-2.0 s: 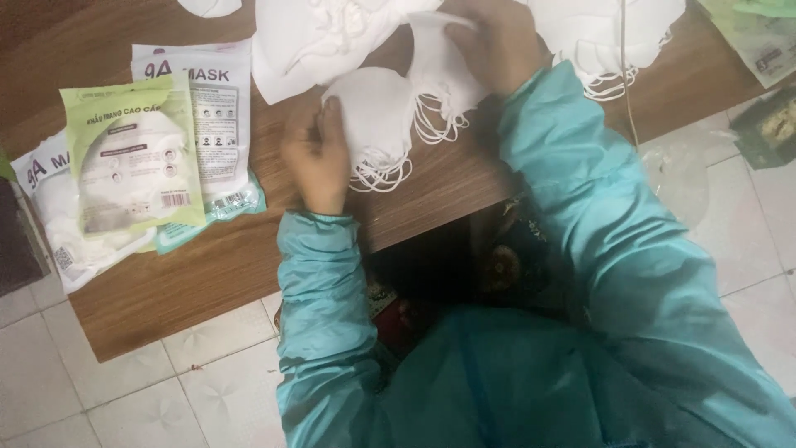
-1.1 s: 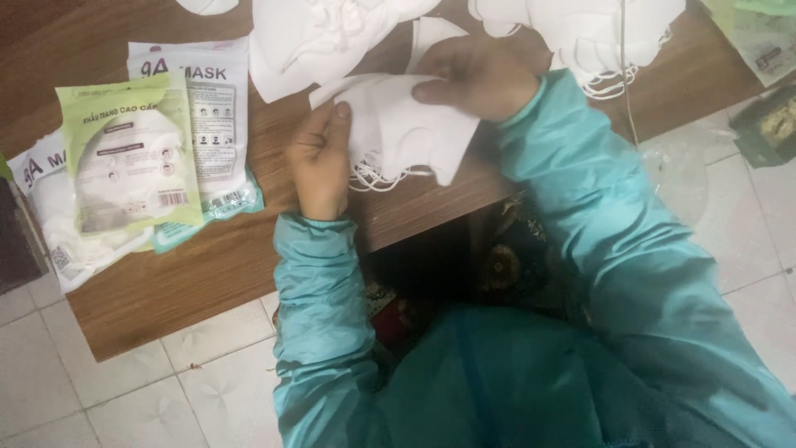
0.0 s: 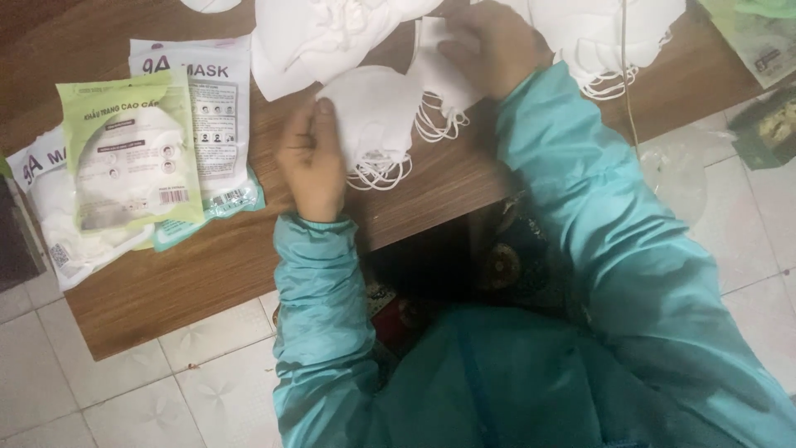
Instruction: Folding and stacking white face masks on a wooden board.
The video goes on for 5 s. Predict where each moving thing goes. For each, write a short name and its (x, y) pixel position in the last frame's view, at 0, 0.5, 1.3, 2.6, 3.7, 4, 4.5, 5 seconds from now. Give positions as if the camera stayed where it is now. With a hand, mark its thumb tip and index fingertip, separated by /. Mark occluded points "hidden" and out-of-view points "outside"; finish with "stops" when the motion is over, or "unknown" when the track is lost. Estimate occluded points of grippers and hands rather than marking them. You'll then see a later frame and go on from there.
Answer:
white folded face mask: (442, 62) (441, 59) (442, 63) (397, 131) (372, 113) (373, 116) (373, 117) (363, 116)
white folded face mask: hidden hidden hidden (449, 56) (449, 56) (446, 64) (442, 68) (441, 102)
left hand: (329, 110)/(328, 96) (332, 110)/(334, 98) (333, 111)/(331, 100) (344, 113)/(343, 101) (327, 113)/(324, 97) stops
right hand: (448, 53)/(440, 19) (462, 69)/(449, 11) (460, 73)/(457, 43) (401, 122)/(395, 97) (437, 55)/(443, 36) (458, 66)/(455, 25) (461, 38)/(464, 33) (442, 60)/(435, 44)

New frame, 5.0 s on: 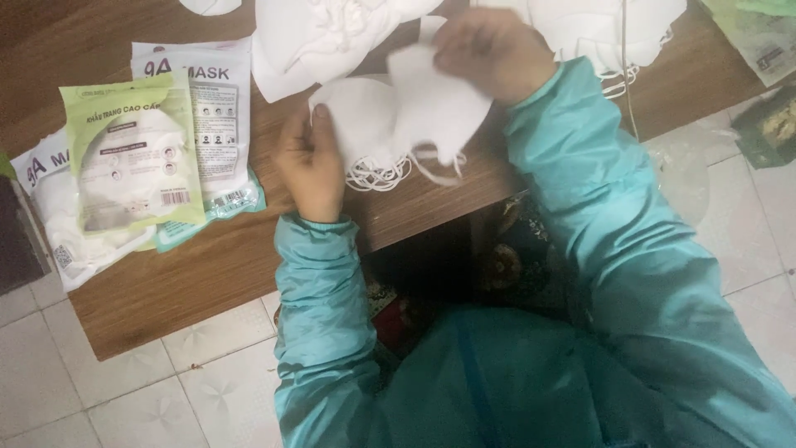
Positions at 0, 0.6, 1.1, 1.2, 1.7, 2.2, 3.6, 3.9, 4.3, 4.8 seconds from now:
white folded face mask: (438, 102) (392, 130) (381, 120) (377, 119) (376, 121) (366, 119) hidden hidden hidden hidden
white folded face mask: hidden (449, 31) (449, 31) (449, 31) (445, 67) (442, 51) (379, 123) (378, 123) (367, 120) hidden
white folded face mask: hidden hidden hidden hidden hidden hidden (441, 61) (444, 63) (445, 63) (393, 131)
left hand: (323, 114)/(320, 102) (347, 117)/(345, 101) (341, 116)/(334, 100) (335, 115)/(331, 99) (330, 115)/(325, 101) (328, 111)/(326, 103) (338, 115)/(332, 97) (336, 114)/(333, 98) (330, 112)/(326, 100) (345, 115)/(343, 100)
right hand: (441, 60)/(434, 44) (396, 99)/(391, 87) (412, 63)/(412, 59) (439, 44)/(440, 28) (463, 54)/(469, 33) (462, 21)/outside (455, 61)/(448, 12) (458, 67)/(444, 13) (458, 54)/(445, 18) (400, 122)/(392, 99)

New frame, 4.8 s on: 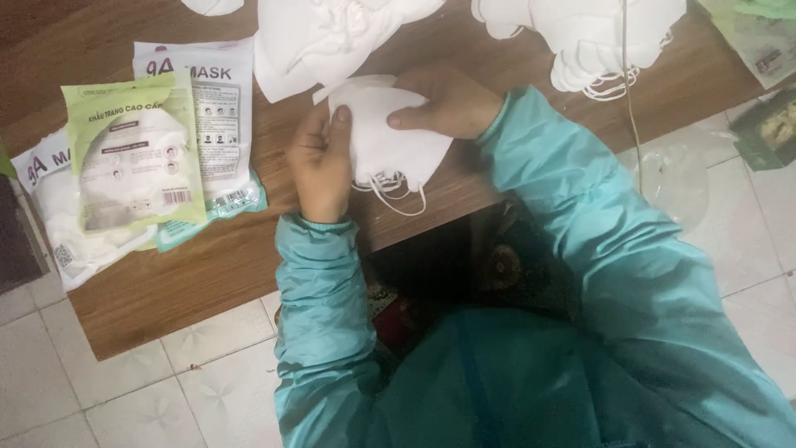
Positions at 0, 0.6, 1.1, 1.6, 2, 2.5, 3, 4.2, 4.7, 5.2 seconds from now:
white folded face mask: (393, 132) (377, 127) (298, 110) (309, 112) (311, 112) (318, 116) (355, 121) (353, 125) hidden hidden
stack of white face masks: (378, 144) (380, 144) (377, 115) (391, 114) (398, 104) (434, 62) (452, 47) stops
white folded face mask: hidden hidden hidden hidden hidden hidden (437, 53) (421, 80) (386, 133) (381, 130)
left hand: (345, 116)/(343, 101) (342, 117)/(308, 79) (246, 118)/(234, 98) (259, 117)/(247, 99) (261, 117)/(247, 98) (271, 118)/(260, 97) (313, 114)/(304, 96) (324, 114)/(319, 99) (334, 112)/(349, 111) (327, 113)/(335, 107)
right hand: (400, 123)/(393, 100) (388, 104)/(384, 93) (370, 163)/(359, 134) (407, 135)/(416, 117) (384, 159)/(371, 135) (431, 89)/(431, 65) (451, 60)/(452, 10) (438, 43)/(437, 30) (396, 103)/(391, 89) (390, 103)/(396, 76)

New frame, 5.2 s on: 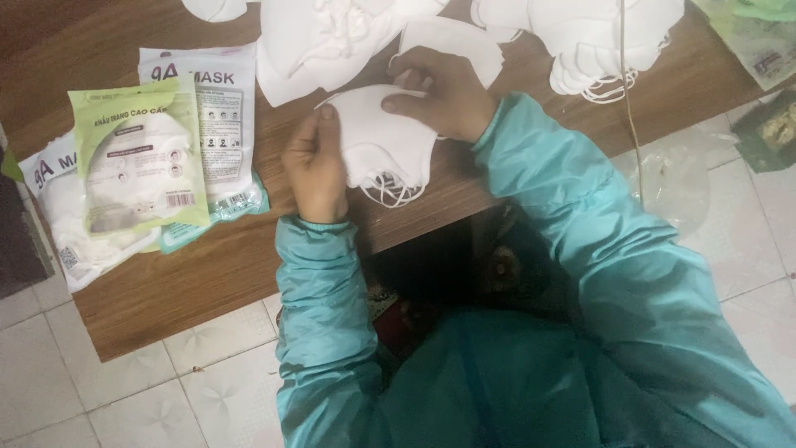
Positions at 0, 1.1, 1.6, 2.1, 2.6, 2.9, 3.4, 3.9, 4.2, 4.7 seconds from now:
white folded face mask: (383, 132) (379, 114) (396, 81) (426, 68) (387, 115) (390, 127) (379, 128) (367, 120) stops
left hand: (329, 115)/(337, 109) (333, 115)/(343, 105) (360, 127)/(356, 111) (346, 120)/(345, 109) (349, 123)/(349, 109) (337, 113)/(350, 117) (350, 116)/(351, 108) (331, 114)/(332, 106) stops
right hand: (392, 105)/(398, 78) (401, 80)/(402, 65) (424, 50)/(421, 38) (452, 33)/(447, 10) (405, 79)/(404, 65) (405, 93)/(402, 80) (430, 50)/(430, 33) (441, 74)/(449, 17) (440, 74)/(459, 42) (447, 56)/(444, 30)

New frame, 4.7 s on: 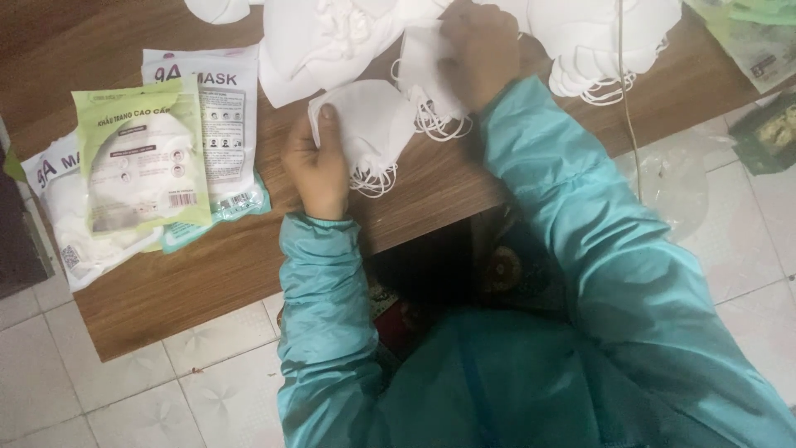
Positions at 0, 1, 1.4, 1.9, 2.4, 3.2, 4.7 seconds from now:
white folded face mask: (432, 60) (393, 130) (380, 125) (375, 126) (375, 127) (374, 126) hidden
white folded face mask: hidden hidden hidden (436, 59) (435, 61) (440, 52) (391, 120)
left hand: (329, 114)/(331, 105) (347, 113)/(355, 103) (348, 115)/(347, 96) (344, 116)/(329, 90) (342, 116)/(336, 98) (338, 115)/(332, 98) (373, 124)/(375, 101)
right hand: (447, 56)/(444, 30) (396, 106)/(392, 92) (403, 84)/(407, 73) (451, 70)/(449, 19) (449, 48)/(455, 28) (454, 42)/(453, 14) (399, 113)/(398, 94)

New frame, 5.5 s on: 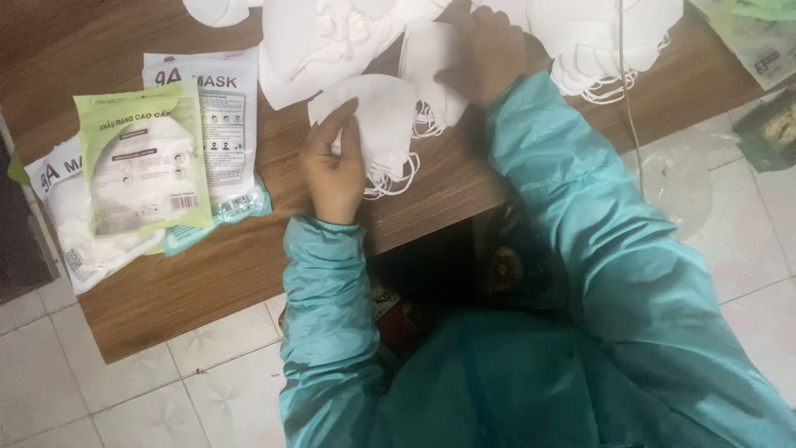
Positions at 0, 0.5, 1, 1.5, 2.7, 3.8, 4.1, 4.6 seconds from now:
white folded face mask: (433, 62) (436, 64) (449, 37) (397, 131) (377, 122) hidden hidden hidden
white folded face mask: hidden hidden hidden hidden (440, 50) (387, 132) stops
left hand: (353, 124)/(355, 103) (354, 124)/(352, 104) (351, 119)/(346, 103) (374, 122)/(372, 114) (350, 123)/(318, 82) (352, 118)/(350, 111) stops
right hand: (443, 71)/(446, 20) (457, 26)/(454, 11) outside (399, 95)/(395, 86) (461, 20)/outside (437, 77)/(443, 32) (443, 83)/(449, 29) (444, 84)/(447, 34)

